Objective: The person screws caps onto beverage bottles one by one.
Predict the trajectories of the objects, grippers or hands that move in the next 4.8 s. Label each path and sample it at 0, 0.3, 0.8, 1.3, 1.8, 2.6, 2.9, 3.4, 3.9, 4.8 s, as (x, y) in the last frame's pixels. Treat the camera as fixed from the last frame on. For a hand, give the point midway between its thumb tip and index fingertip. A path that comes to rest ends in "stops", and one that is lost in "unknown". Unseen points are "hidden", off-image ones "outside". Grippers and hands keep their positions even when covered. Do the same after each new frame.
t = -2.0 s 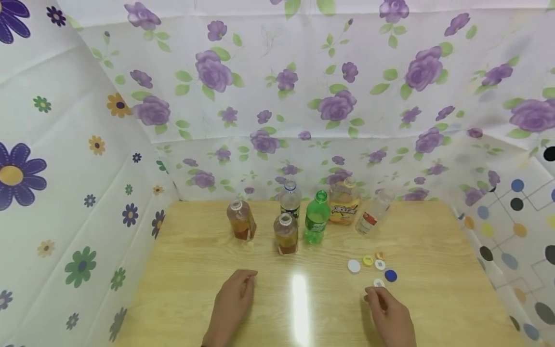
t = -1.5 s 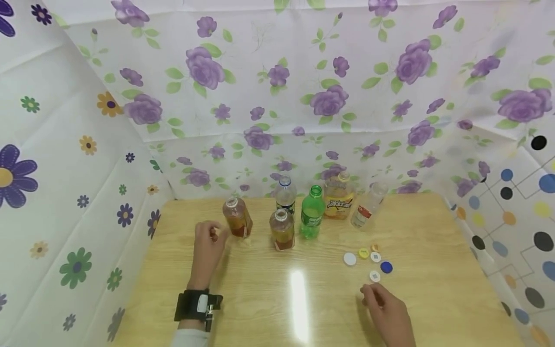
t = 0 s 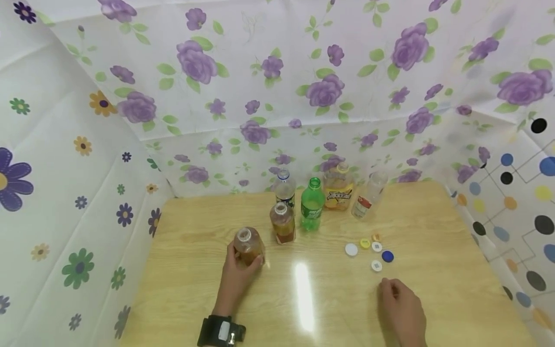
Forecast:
clear bottle of amber tea: (249, 247) (261, 256) (276, 262) (294, 267) (295, 266) (295, 266) (296, 264) (298, 265) (302, 266) (303, 270)
white bottle cap with printed code: (376, 266) (376, 266) (376, 265) (373, 267) (362, 266) (361, 266) (358, 264) (341, 243) (313, 256) hidden
left hand: (250, 245) (263, 253) (278, 262) (293, 266) (293, 266) (293, 264) (295, 262) (296, 262) (301, 261) (305, 261)
right hand: (378, 278) (377, 268) (374, 258) (362, 263) (352, 262) (350, 261) (350, 259) (333, 239) (306, 253) (304, 261)

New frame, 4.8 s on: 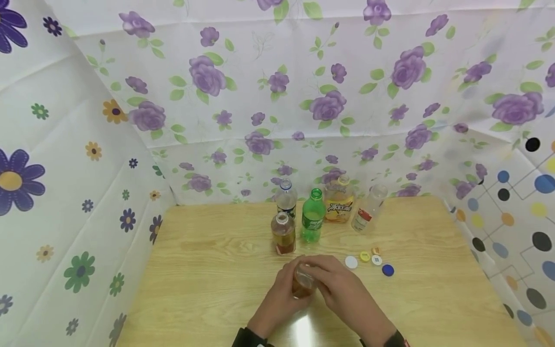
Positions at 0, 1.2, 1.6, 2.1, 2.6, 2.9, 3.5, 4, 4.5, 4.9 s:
right hand: (304, 271) (308, 268) (308, 259) (300, 266) stops

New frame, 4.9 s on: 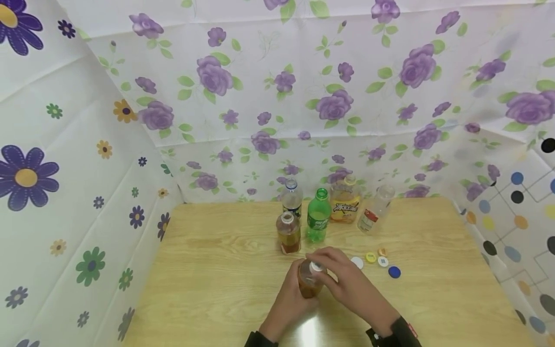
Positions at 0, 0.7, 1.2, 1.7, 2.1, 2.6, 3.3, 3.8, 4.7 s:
white bottle cap with printed code: (316, 266) (320, 263) (325, 276) (320, 271) (320, 272) (321, 273) (331, 263) (327, 271) (332, 267)
left hand: (309, 276) (312, 276) (312, 284) (313, 281) (312, 281) (317, 289) (309, 280) (318, 289) (302, 280)
right hand: (306, 264) (309, 262) (314, 276) (308, 267) (313, 265) (312, 267) (323, 258) (312, 268) (323, 260)

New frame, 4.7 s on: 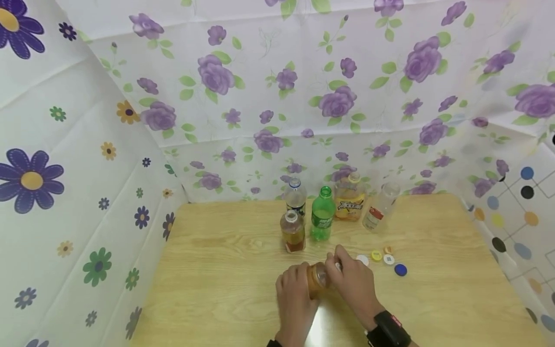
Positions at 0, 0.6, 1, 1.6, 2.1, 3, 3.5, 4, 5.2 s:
clear bottle of amber tea: (316, 279) (314, 283) (318, 281) (314, 278) (315, 281) (323, 280) (315, 274) (320, 279) (248, 264)
white bottle cap with printed code: (337, 265) (331, 273) (338, 267) (336, 265) (332, 268) (336, 268) (339, 268) hidden (244, 253)
left hand: (307, 278) (314, 284) (316, 283) (305, 276) (318, 282) (313, 278) (306, 273) (307, 276) (253, 257)
right hand: (328, 259) (321, 266) (329, 261) (326, 258) (322, 262) (337, 259) (328, 261) (334, 260) (345, 274)

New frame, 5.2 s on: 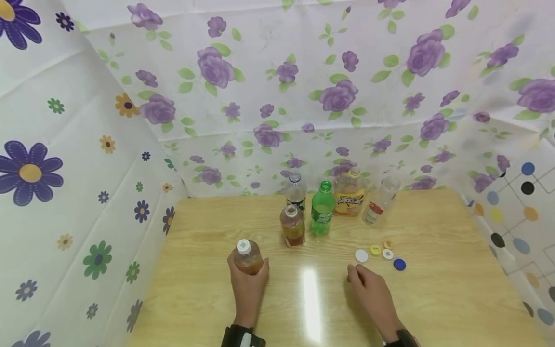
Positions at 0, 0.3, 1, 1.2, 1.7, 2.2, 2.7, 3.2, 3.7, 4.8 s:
clear bottle of amber tea: (248, 258) (235, 260) (208, 265) (203, 270) stops
white bottle cap with printed code: (244, 247) (229, 249) (197, 256) (186, 267) (192, 258) stops
left hand: (253, 251) (240, 251) (210, 259) (206, 263) (204, 264) (210, 281) (236, 294) (257, 277) (273, 239) (286, 230)
right hand: (344, 269) (348, 274) (360, 273) (362, 275) (363, 278) (364, 276) (367, 276) (367, 272) (369, 268) (385, 256)

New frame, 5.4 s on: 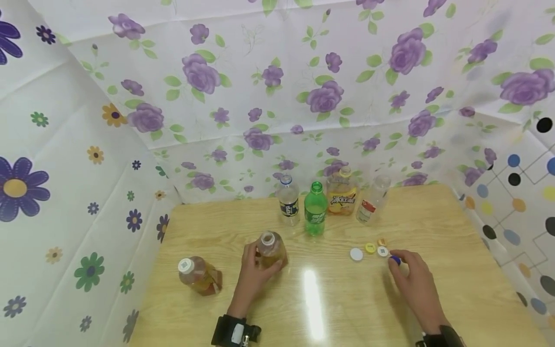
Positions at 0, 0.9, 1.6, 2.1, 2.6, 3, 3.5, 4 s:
clear bottle of amber tea: (272, 251) (311, 260) (311, 261) (311, 262) (311, 264) (311, 265) (311, 266) (312, 269)
white bottle cap with printed code: (382, 252) (382, 252) (382, 252) (382, 252) (381, 253) (377, 246) (362, 242) (341, 251)
left hand: (272, 248) (309, 260) (308, 260) (309, 260) (308, 264) (308, 265) (309, 266) (311, 269)
right hand: (384, 253) (387, 251) (376, 248) (374, 251) (373, 247) (367, 242) (353, 240) (334, 248)

